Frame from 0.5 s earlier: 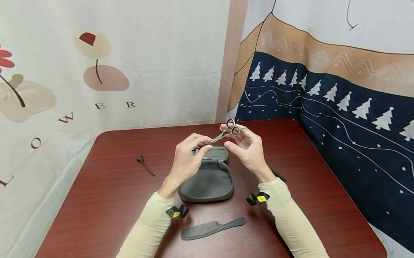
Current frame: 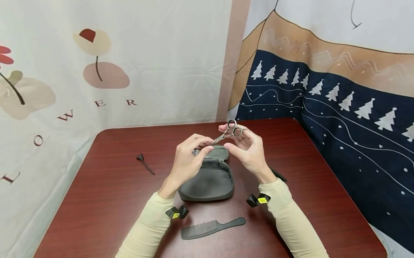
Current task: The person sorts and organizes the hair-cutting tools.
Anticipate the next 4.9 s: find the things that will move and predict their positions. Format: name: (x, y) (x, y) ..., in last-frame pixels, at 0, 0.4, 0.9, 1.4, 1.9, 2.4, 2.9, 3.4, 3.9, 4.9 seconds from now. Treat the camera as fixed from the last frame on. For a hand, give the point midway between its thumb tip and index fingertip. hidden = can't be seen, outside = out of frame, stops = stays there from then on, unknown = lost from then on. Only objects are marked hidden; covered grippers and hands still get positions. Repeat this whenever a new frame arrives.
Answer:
left hand: (208, 145) (209, 146) (211, 147) (211, 147) (213, 145) (210, 140) (204, 137) (193, 132) (188, 130) (196, 141)
right hand: (219, 135) (217, 138) (217, 140) (217, 141) (219, 140) (219, 139) (218, 140) (218, 142) (220, 141) (219, 146)

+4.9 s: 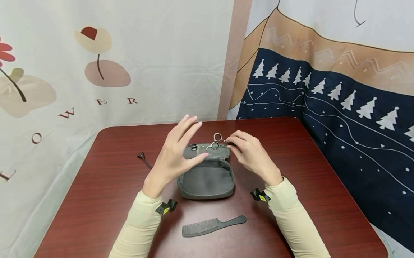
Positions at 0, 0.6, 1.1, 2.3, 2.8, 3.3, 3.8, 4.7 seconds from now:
silver hair-cutting scissors: (226, 143) (223, 148) (223, 150) (218, 154) (217, 154) (216, 154) (211, 150) (211, 150)
left hand: (198, 140) (210, 149) (210, 152) (208, 158) (207, 159) (205, 158) (198, 155) (197, 154)
right hand: (221, 145) (220, 149) (219, 152) (215, 157) (214, 157) (213, 155) (218, 151) (220, 149)

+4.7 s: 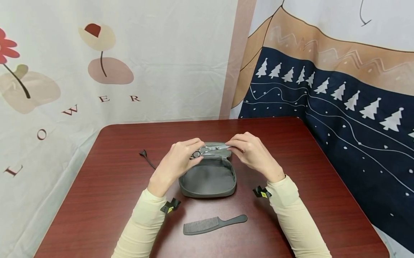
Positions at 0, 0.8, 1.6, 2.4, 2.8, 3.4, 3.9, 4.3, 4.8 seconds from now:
left hand: (198, 153) (199, 157) (198, 153) (197, 154) (197, 154) (199, 149) (198, 139) (200, 141) (202, 145)

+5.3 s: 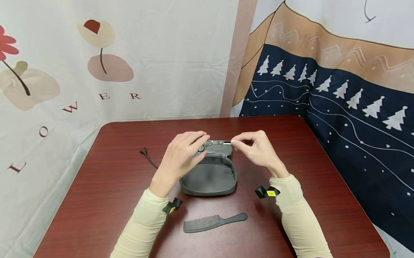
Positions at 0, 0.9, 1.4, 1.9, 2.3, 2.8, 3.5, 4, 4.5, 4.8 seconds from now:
silver hair-cutting scissors: (215, 143) (215, 144) (213, 143) (211, 142) (205, 139) (199, 140) (191, 142) (185, 145) (180, 148) (177, 149)
left hand: (202, 144) (200, 146) (199, 146) (197, 145) (189, 144) (184, 146) (177, 146) (173, 149) (167, 153) (164, 154)

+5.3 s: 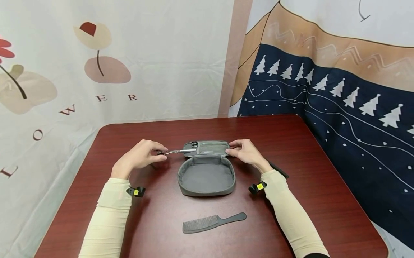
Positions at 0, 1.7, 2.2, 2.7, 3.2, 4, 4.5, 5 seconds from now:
silver hair-cutting scissors: (173, 151) (176, 153) (175, 153) (178, 152) (181, 151) (194, 150) (198, 150) (200, 150)
left hand: (161, 156) (166, 157) (164, 156) (167, 155) (170, 153) (181, 152) (186, 151) (189, 151)

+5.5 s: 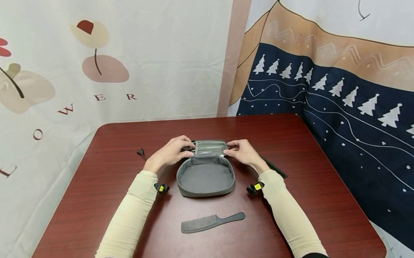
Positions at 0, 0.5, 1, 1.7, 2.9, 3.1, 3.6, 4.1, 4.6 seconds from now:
left hand: (188, 151) (190, 150) (188, 151) (186, 150) (185, 150) (186, 149) (186, 144) (172, 145) (148, 139)

